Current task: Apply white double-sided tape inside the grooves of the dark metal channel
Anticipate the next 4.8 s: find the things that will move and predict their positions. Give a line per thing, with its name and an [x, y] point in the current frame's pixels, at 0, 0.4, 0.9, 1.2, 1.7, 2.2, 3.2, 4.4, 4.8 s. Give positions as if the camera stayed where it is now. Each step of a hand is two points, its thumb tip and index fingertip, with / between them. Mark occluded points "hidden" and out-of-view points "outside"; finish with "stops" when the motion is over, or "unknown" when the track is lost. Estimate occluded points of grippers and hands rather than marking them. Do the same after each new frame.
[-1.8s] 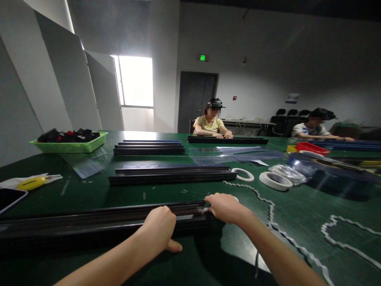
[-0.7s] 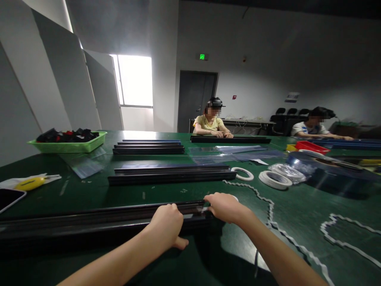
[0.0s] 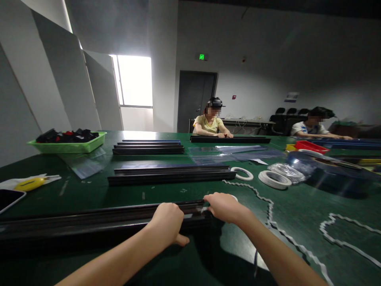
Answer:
white double-sided tape roll: [230, 199] [230, 198] [231, 198] [231, 197] [229, 198] [226, 197] [224, 195] [211, 187] [202, 187]
left hand: [187, 243]/[175, 225] [190, 244]/[179, 222] [192, 244]/[190, 213] [203, 243]/[193, 215] [210, 244]/[196, 216] [211, 242]/[199, 216] [210, 241]/[197, 217] [210, 239]/[200, 213] [205, 229]/[196, 216]
right hand: [210, 209]/[207, 205] [210, 208]/[207, 205] [211, 207]/[208, 206] [212, 208]/[208, 207] [212, 208]/[208, 206] [209, 210]/[210, 210] [215, 212]/[212, 211] [203, 193]/[196, 187] [194, 202]/[196, 205]

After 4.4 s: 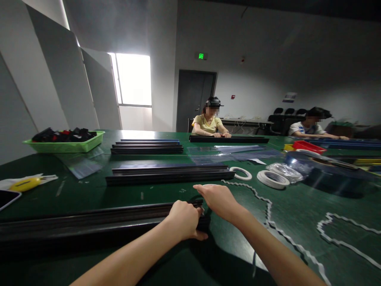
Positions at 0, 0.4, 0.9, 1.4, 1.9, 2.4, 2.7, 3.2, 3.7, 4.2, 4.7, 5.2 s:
dark metal channel: [110, 226] [107, 227] [110, 225] [127, 222] [130, 222] [146, 220] [150, 220] [170, 229] [173, 224] [184, 212] [185, 209] [185, 209]
white double-sided tape roll: [210, 188] [201, 187] [201, 187] [212, 185] [202, 187] [200, 187] [194, 190] [184, 199] [182, 199] [186, 183] [194, 176] [193, 187]
left hand: [209, 240]/[199, 213] [204, 230]/[195, 216] [186, 231]/[175, 224] [182, 226]/[170, 222] [182, 227]/[174, 222] [181, 225]/[173, 220] [183, 230]/[175, 224] [192, 261]/[182, 244] [195, 260]/[182, 243] [202, 273]/[200, 245] [197, 246]/[192, 241] [196, 248]/[192, 242]
right hand: [202, 193]/[195, 187] [193, 202]/[195, 205] [195, 203]/[198, 206] [209, 200]/[212, 202] [199, 201]/[203, 205] [195, 203]/[199, 202] [189, 206]/[195, 207] [187, 225]/[187, 217] [186, 217]/[194, 222] [186, 193]/[191, 201] [191, 186]/[186, 187] [191, 207]/[186, 201]

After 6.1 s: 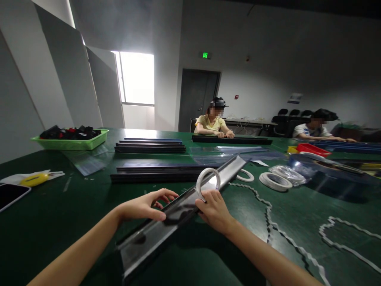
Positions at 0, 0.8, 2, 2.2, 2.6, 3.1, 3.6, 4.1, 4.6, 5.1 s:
dark metal channel: [192, 203] [199, 201] [229, 217] [231, 212] [222, 200] [214, 199] [230, 214] [233, 215] [233, 216] [240, 216]
white double-sided tape roll: [208, 184] [202, 188] [211, 200] [210, 196] [203, 190] [200, 188] [209, 195] [199, 190] [184, 195] [190, 196]
left hand: [166, 217]/[178, 197] [156, 209]/[170, 197] [151, 196]/[159, 196] [151, 197]/[159, 194] [150, 197]/[156, 193] [148, 195]/[155, 193] [153, 193]/[155, 192] [154, 196]/[155, 195] [156, 199]/[156, 198] [163, 201]/[164, 199]
right hand: [197, 205]/[198, 204] [194, 204]/[195, 206] [206, 222]/[198, 218] [206, 215]/[198, 215] [201, 206]/[195, 206] [197, 203]/[192, 204] [206, 217]/[201, 215] [187, 217]/[195, 209] [174, 220]/[178, 212] [183, 220]/[189, 218]

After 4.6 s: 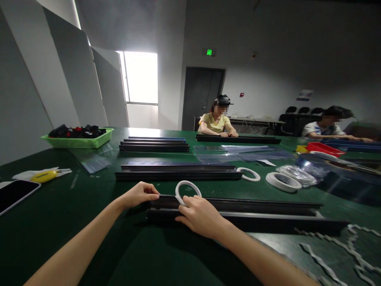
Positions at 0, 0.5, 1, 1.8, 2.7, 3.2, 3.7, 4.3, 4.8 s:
left hand: [159, 197]/[160, 197] [167, 200]/[168, 198] [177, 200]/[180, 194] [173, 197]/[171, 199] [160, 203]/[160, 208] [158, 203]/[158, 208] [157, 203]/[158, 207] [158, 203]/[158, 207] [154, 203]/[153, 204]
right hand: [178, 219]/[182, 211] [187, 220]/[194, 217] [187, 221]/[182, 211] [187, 218]/[177, 206] [196, 205]/[195, 209] [198, 207]/[195, 211] [197, 206]/[193, 210] stops

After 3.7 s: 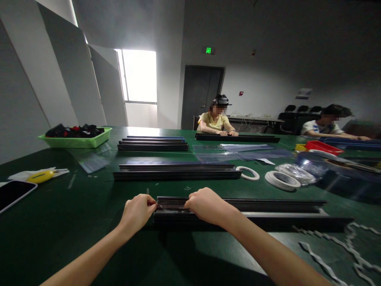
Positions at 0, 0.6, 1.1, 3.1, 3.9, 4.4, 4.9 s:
dark metal channel: [245, 214] [245, 214] [245, 214] [236, 213] [236, 215] [236, 215] [228, 215]
left hand: [156, 203]/[156, 207] [156, 202]/[157, 207] [152, 203]/[151, 204] [164, 224]/[160, 214] [165, 223]/[161, 213] [170, 223]/[165, 216] [160, 222]/[156, 221]
right hand: [195, 206]/[192, 210] [196, 206]/[191, 210] [196, 206]/[189, 210] [199, 205]/[198, 210] [197, 206]/[196, 209] [198, 207]/[196, 209] [201, 207]/[200, 209]

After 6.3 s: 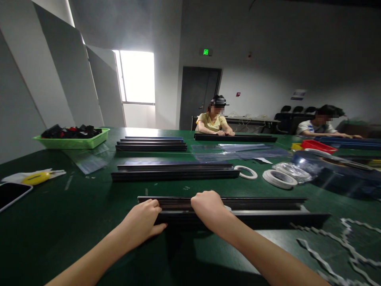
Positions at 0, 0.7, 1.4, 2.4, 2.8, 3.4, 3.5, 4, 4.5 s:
dark metal channel: [226, 213] [218, 214] stops
white double-sided tape roll: [227, 209] [230, 209] [234, 209] stops
left hand: [165, 222]/[164, 215] [159, 224]/[155, 225] [159, 228]/[155, 213] [160, 229]/[158, 212] [161, 228]/[152, 214] [167, 227]/[158, 216] [169, 225]/[162, 214] [168, 224]/[163, 215] [166, 223]/[161, 221]

